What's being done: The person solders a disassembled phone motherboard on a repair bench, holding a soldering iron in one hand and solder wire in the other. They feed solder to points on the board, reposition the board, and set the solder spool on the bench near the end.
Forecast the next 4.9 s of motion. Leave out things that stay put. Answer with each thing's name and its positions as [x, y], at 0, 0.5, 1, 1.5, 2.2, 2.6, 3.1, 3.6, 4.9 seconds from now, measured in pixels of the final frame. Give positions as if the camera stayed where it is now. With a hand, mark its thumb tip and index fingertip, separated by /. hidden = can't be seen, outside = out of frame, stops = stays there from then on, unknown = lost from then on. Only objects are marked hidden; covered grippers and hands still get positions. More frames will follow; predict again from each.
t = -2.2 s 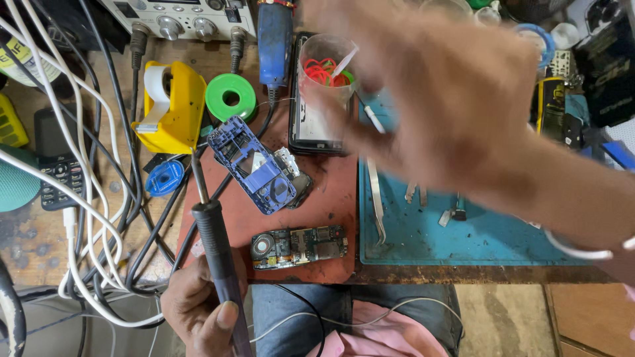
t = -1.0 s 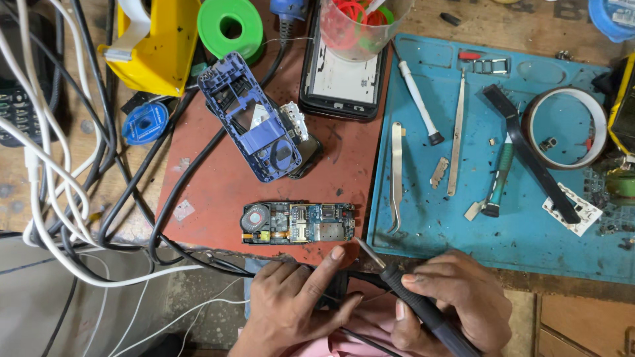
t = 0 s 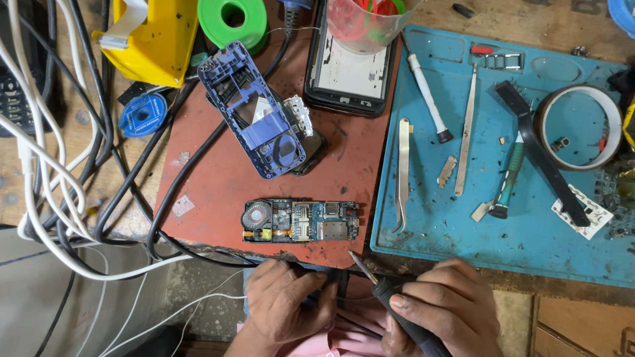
soldering iron with dark handle: [414, 325] [416, 331] [417, 328] [411, 329] [417, 330] [414, 336] [403, 327] [402, 324] [458, 315]
left hand: [331, 275]/[317, 272] [334, 278]/[319, 273] [333, 277]/[319, 271] [335, 279]/[322, 272] [335, 277]/[324, 270] [334, 280]/[322, 273] [327, 283]/[315, 276] [326, 280]/[312, 275] [332, 289]/[320, 281]
right hand: [386, 307]/[399, 296] [389, 307]/[405, 300] [392, 306]/[408, 299] [385, 308]/[402, 298] [392, 311]/[406, 300] [397, 330]/[409, 319] [385, 315]/[398, 291] [388, 313]/[400, 288] [435, 313]/[466, 302]

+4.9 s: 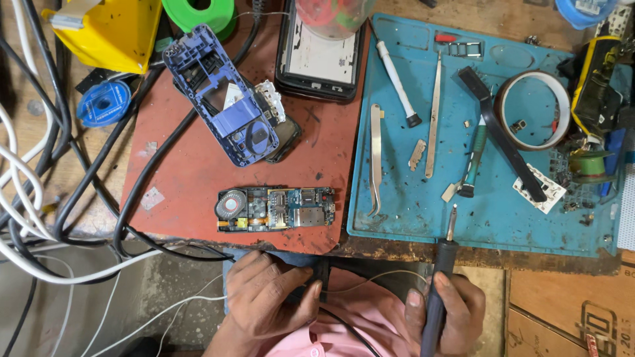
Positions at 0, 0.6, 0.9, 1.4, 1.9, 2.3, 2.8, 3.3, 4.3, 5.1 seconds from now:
soldering iron with dark handle: [438, 294] [400, 310] [391, 312] [393, 316] [395, 319] [397, 310] [403, 306] [397, 319] [395, 281] [390, 280]
right hand: [416, 294]/[444, 280] [390, 311]/[407, 302] [381, 314]/[390, 305] [384, 318]/[392, 310] [382, 314]/[404, 307] [386, 312]/[410, 294] [400, 313]/[416, 296] [381, 322]/[409, 301] [363, 264]/[381, 244] [362, 258]/[379, 243]

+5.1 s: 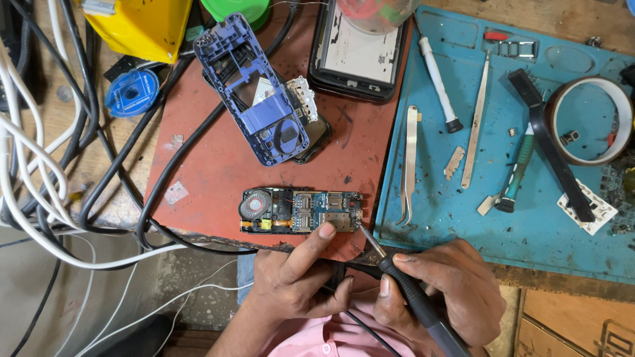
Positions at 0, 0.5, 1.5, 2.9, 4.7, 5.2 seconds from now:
soldering iron with dark handle: [416, 298] [417, 300] [417, 300] [417, 299] [428, 298] [429, 303]
green solder wire spool: [235, 5] [235, 5] [235, 5] [235, 5] [235, 5] outside
left hand: [341, 273]/[326, 271] [342, 274]/[326, 271] [342, 274]/[322, 274] [342, 272]/[323, 272] [258, 163]/[228, 142] outside
right hand: [385, 271]/[405, 258] [387, 272]/[406, 258] [386, 271]/[406, 259] [390, 264]/[410, 252] [401, 266]/[429, 256] [399, 264]/[426, 255]

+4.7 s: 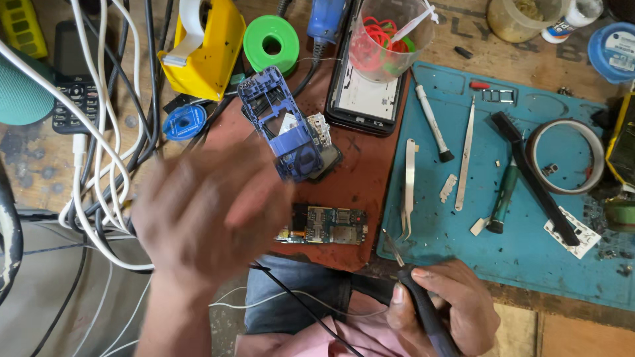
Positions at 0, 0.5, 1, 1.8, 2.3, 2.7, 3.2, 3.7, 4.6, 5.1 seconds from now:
soldering iron with dark handle: [427, 310] [427, 314] [441, 317] [434, 332] [446, 336] [455, 341] [475, 341] [478, 343] [444, 326] [383, 277]
green solder wire spool: [271, 46] [282, 44] outside [325, 324] [329, 315] [327, 318] [326, 344] [344, 345] [299, 326] [281, 318]
phone motherboard with round speaker: [316, 224] [316, 224] [316, 224] [316, 224] [316, 224] [316, 224] [316, 224] [316, 224] [316, 224] [302, 222]
left hand: [281, 179]/[262, 160] [293, 52]/outside [217, 9]/outside [331, 331]/[330, 308] [346, 340]/[336, 304] [347, 339]/[349, 293] [344, 347]/[346, 323] outside/[370, 324] [336, 327]/[332, 312] [317, 296]/[311, 282]
right hand: [402, 280]/[427, 270] [400, 277]/[424, 269] [425, 290]/[447, 275] [369, 333]/[408, 321] [384, 355]/[420, 337] [395, 354]/[428, 342] [452, 344]/[415, 324] [448, 342]/[409, 325] [375, 315]/[412, 293] [342, 248]/[365, 231]

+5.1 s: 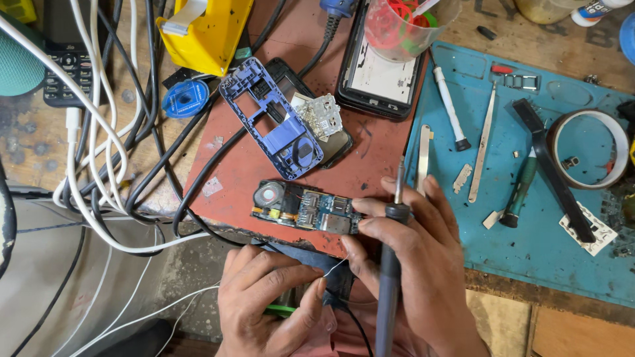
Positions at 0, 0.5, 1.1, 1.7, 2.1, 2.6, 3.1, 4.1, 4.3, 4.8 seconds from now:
soldering iron with dark handle: [390, 268] [444, 297] [420, 301] [417, 298] [417, 300] [414, 303] [423, 304] [417, 300] stops
green solder wire spool: [283, 305] [310, 296] [311, 293] [311, 291] [312, 291] [312, 291] [313, 291] stops
left hand: [320, 284]/[314, 271] [336, 274]/[328, 270] [339, 275]/[329, 274] [341, 275]/[330, 274] [341, 273]/[333, 270] [340, 278]/[329, 274] [339, 268]/[331, 263] stops
right hand: [347, 237]/[373, 219] [422, 291]/[442, 251] [392, 285]/[406, 263] [390, 283]/[403, 260] [392, 281]/[404, 261] [388, 283]/[404, 266] [396, 283]/[410, 266] [388, 280]/[404, 259] stops

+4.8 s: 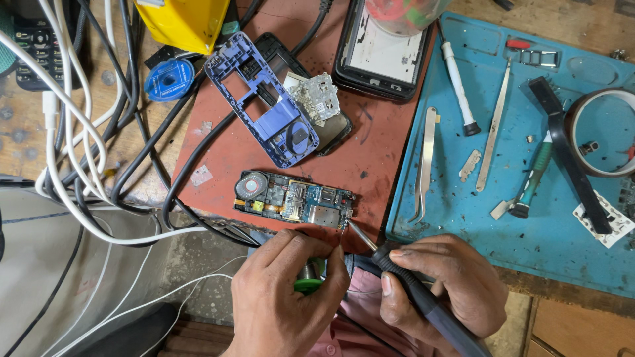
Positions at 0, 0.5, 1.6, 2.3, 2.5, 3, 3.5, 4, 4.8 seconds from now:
soldering iron with dark handle: [416, 291] [414, 291] [416, 293] [459, 300] [438, 301] [450, 305] [413, 322] [413, 317] [453, 304]
green solder wire spool: [310, 277] [310, 274] [307, 276] [309, 292] [318, 311] [324, 313] [311, 327] [311, 325] [284, 296]
left hand: [339, 254]/[330, 252] [340, 251]/[328, 254] [335, 263]/[322, 259] [341, 279]/[337, 265] [357, 305]/[352, 291] [361, 312]/[353, 296] [325, 304]/[326, 302] [321, 292]/[333, 310] [321, 262]/[304, 257]
right hand: [385, 270]/[403, 250] [385, 273]/[401, 248] [386, 269]/[400, 249] [401, 287]/[429, 261] [370, 286]/[406, 279] [381, 280]/[417, 274] [359, 308]/[372, 300] [359, 305]/[374, 294] [407, 319]/[450, 263]

